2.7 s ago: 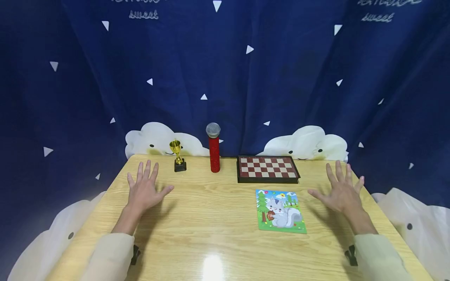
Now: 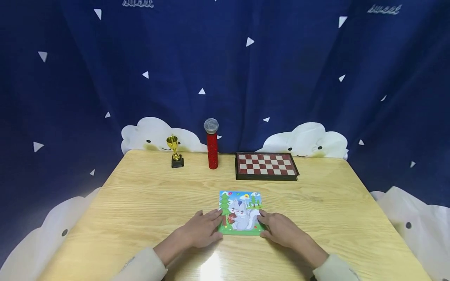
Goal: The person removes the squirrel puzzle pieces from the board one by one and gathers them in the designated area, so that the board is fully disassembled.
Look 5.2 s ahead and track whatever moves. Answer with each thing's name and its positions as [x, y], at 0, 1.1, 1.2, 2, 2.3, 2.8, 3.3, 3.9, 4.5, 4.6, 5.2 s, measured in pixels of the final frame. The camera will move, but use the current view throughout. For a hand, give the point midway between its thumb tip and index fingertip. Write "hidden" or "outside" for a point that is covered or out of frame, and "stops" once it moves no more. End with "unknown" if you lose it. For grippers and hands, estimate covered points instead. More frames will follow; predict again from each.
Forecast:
squirrel puzzle board: [241, 212] [224, 214] stops
puzzle piece with sky and small trees: [254, 201] [237, 202] [237, 202] [237, 202] [236, 202] [236, 202] [237, 202] [239, 199] [267, 197] [274, 199] [299, 205]
puzzle piece with sky and squirrel ear: [241, 200] [224, 201] stops
puzzle piece with green treetop: [228, 200] [210, 200] stops
puzzle piece with squirrel tail: [255, 212] [237, 214] stops
puzzle piece with squirrel face: [241, 212] [224, 214] stops
left hand: [225, 225] [218, 219] [222, 218] [234, 222] unknown
right hand: [261, 225] [244, 216] [244, 214] [236, 201] [237, 202] [238, 202] [238, 199] [243, 193] [273, 191] [278, 192] [303, 198]

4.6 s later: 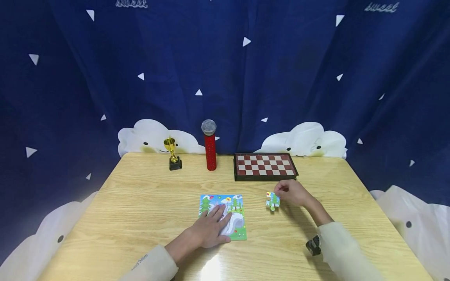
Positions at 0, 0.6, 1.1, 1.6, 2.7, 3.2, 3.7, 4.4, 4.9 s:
puzzle piece with sky and small trees: [273, 201] [299, 206] stops
right hand: [278, 193] [302, 199] [304, 200] [276, 194] [230, 200] [229, 199] [228, 197] stops

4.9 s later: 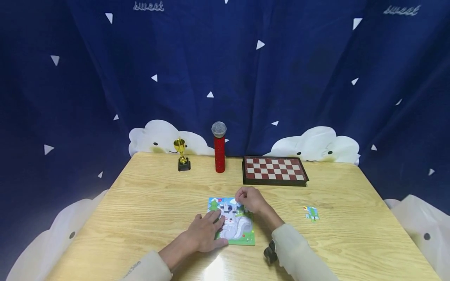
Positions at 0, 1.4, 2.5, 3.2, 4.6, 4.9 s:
puzzle piece with sky and squirrel ear: [231, 205] [293, 209] hidden [294, 210] stops
right hand: [239, 198] [302, 206] [265, 198] [229, 206] [223, 202] [224, 201]

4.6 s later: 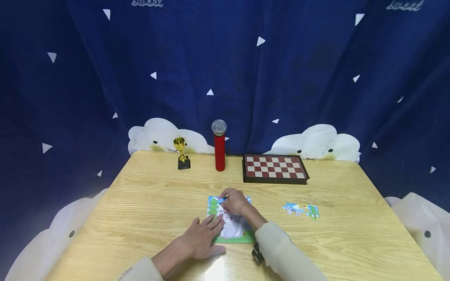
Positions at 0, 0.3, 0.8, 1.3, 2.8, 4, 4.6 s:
puzzle piece with green treetop: [217, 205] [218, 205] [237, 198] [266, 199] [274, 209] [278, 206] [278, 206]
right hand: [223, 201] [224, 199] [241, 193] [272, 194] [271, 200] [246, 211] [250, 209]

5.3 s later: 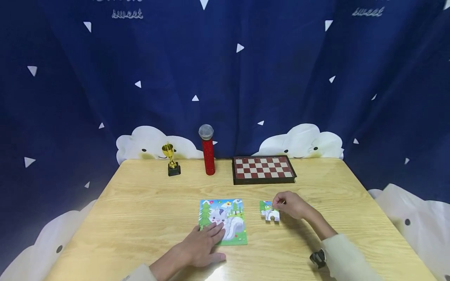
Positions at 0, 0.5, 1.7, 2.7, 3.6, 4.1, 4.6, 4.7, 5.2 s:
puzzle piece with squirrel tail: [270, 211] [297, 216] [304, 224] stops
puzzle piece with squirrel face: [222, 220] [222, 220] [222, 220] [222, 220] [222, 220] [222, 221] [223, 217] [226, 215] [251, 211]
right hand: [276, 205] [302, 210] [307, 213] [236, 209] [224, 212] [224, 211] [226, 205] [229, 203] [253, 199]

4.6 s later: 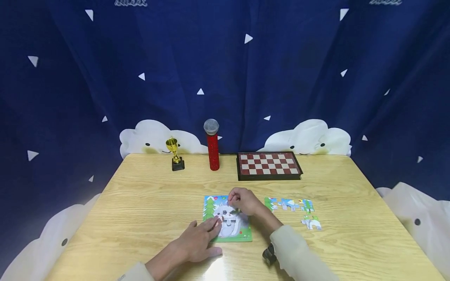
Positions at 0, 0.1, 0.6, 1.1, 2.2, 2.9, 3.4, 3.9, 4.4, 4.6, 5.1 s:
puzzle piece with squirrel face: [228, 214] [231, 212] [257, 209] [285, 216] [291, 223] stops
right hand: [231, 202] [234, 200] [259, 196] [287, 203] [288, 206] [240, 206] [223, 211] [220, 212] [221, 211] [221, 211] [226, 206]

